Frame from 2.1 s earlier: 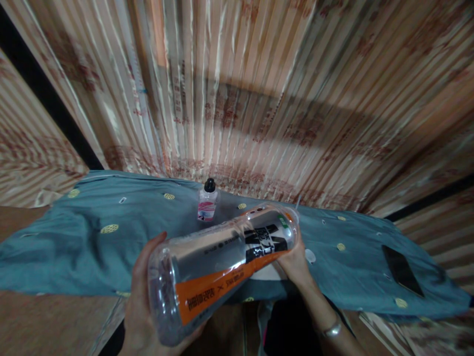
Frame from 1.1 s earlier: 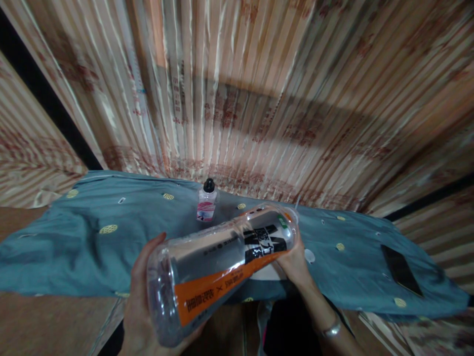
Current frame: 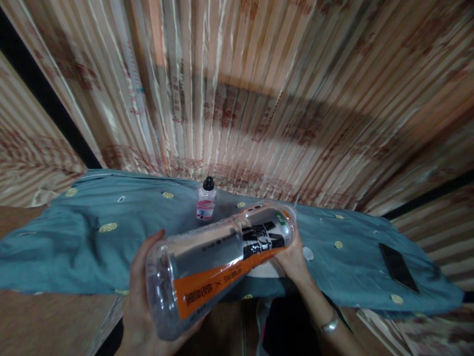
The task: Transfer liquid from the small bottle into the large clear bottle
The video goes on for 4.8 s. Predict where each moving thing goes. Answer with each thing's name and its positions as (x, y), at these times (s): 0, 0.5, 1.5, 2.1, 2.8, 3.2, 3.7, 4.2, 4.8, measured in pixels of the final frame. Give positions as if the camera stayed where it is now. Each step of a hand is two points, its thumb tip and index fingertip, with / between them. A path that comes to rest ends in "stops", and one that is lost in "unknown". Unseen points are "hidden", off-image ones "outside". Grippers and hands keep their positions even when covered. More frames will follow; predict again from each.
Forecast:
large clear bottle with orange label: (216, 260) (216, 260) (216, 260) (217, 260) (217, 260) (219, 256) (223, 256) (213, 248) (200, 239)
small orange bottle: hidden hidden hidden hidden hidden (269, 252) (270, 238) stops

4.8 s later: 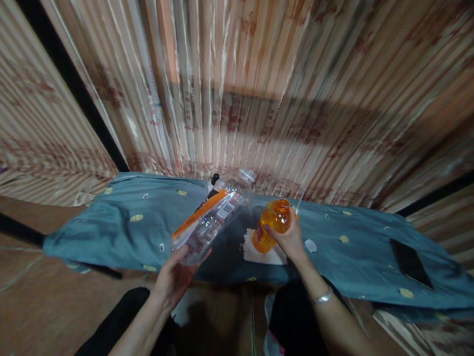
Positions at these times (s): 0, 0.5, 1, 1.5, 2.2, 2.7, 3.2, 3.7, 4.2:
large clear bottle with orange label: (210, 219) (178, 214) (171, 210) (184, 206) (190, 215) stops
left hand: (188, 243)/(189, 229) (176, 242)/(177, 226) (179, 236)/(179, 224) (186, 222)/(184, 219) (194, 226)/(189, 224) (180, 245)/(171, 238) (255, 260)/(240, 226) (271, 234)/(263, 214) (272, 230)/(266, 213)
right hand: (263, 224)/(280, 205) (263, 224)/(280, 206) (264, 224)/(281, 206) (264, 225)/(281, 207) (264, 226)/(278, 206) (264, 228)/(275, 205) (263, 230)/(281, 198) (308, 207)/(306, 196) unknown

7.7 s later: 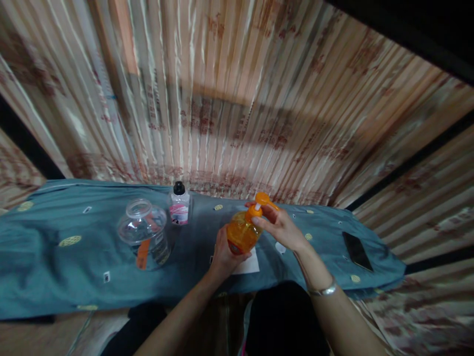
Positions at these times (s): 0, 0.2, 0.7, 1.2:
right hand: (248, 217)/(244, 207) (247, 219)/(243, 212) (246, 213)/(249, 208) (244, 218)/(252, 200)

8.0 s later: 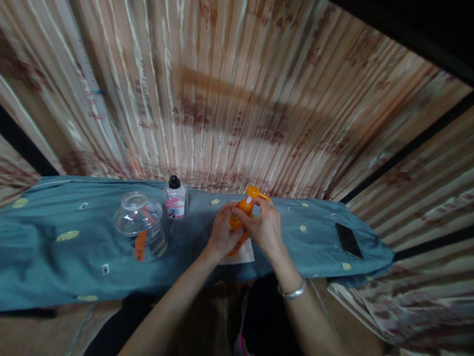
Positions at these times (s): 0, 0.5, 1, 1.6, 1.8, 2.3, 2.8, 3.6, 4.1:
right hand: (234, 205)/(244, 205) (239, 212)/(240, 201) (240, 209)/(239, 204) (236, 210)/(241, 204) (240, 211)/(239, 208) stops

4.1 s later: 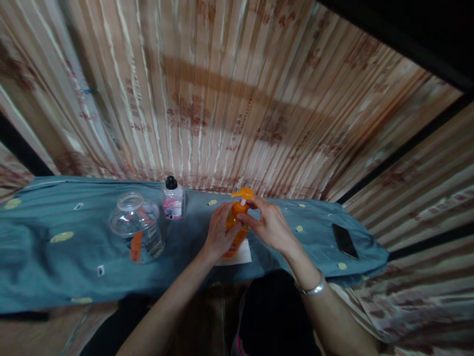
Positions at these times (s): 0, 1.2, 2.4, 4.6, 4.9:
small orange bottle: (235, 231) (234, 232) (235, 228) (221, 225) (219, 232)
orange pump dispenser top: (244, 200) (243, 199) (247, 199) (235, 194) (236, 195)
white tissue: (239, 256) (239, 256) (239, 256) (233, 223) (231, 226)
left hand: (242, 219)/(237, 205) (241, 220)/(236, 206) (244, 224)/(237, 202) (222, 223)/(221, 209) (216, 223)/(216, 206)
right hand: (237, 213)/(237, 208) (232, 210)/(236, 207) (240, 209)/(236, 209) (218, 251)/(226, 223) (224, 252)/(226, 224)

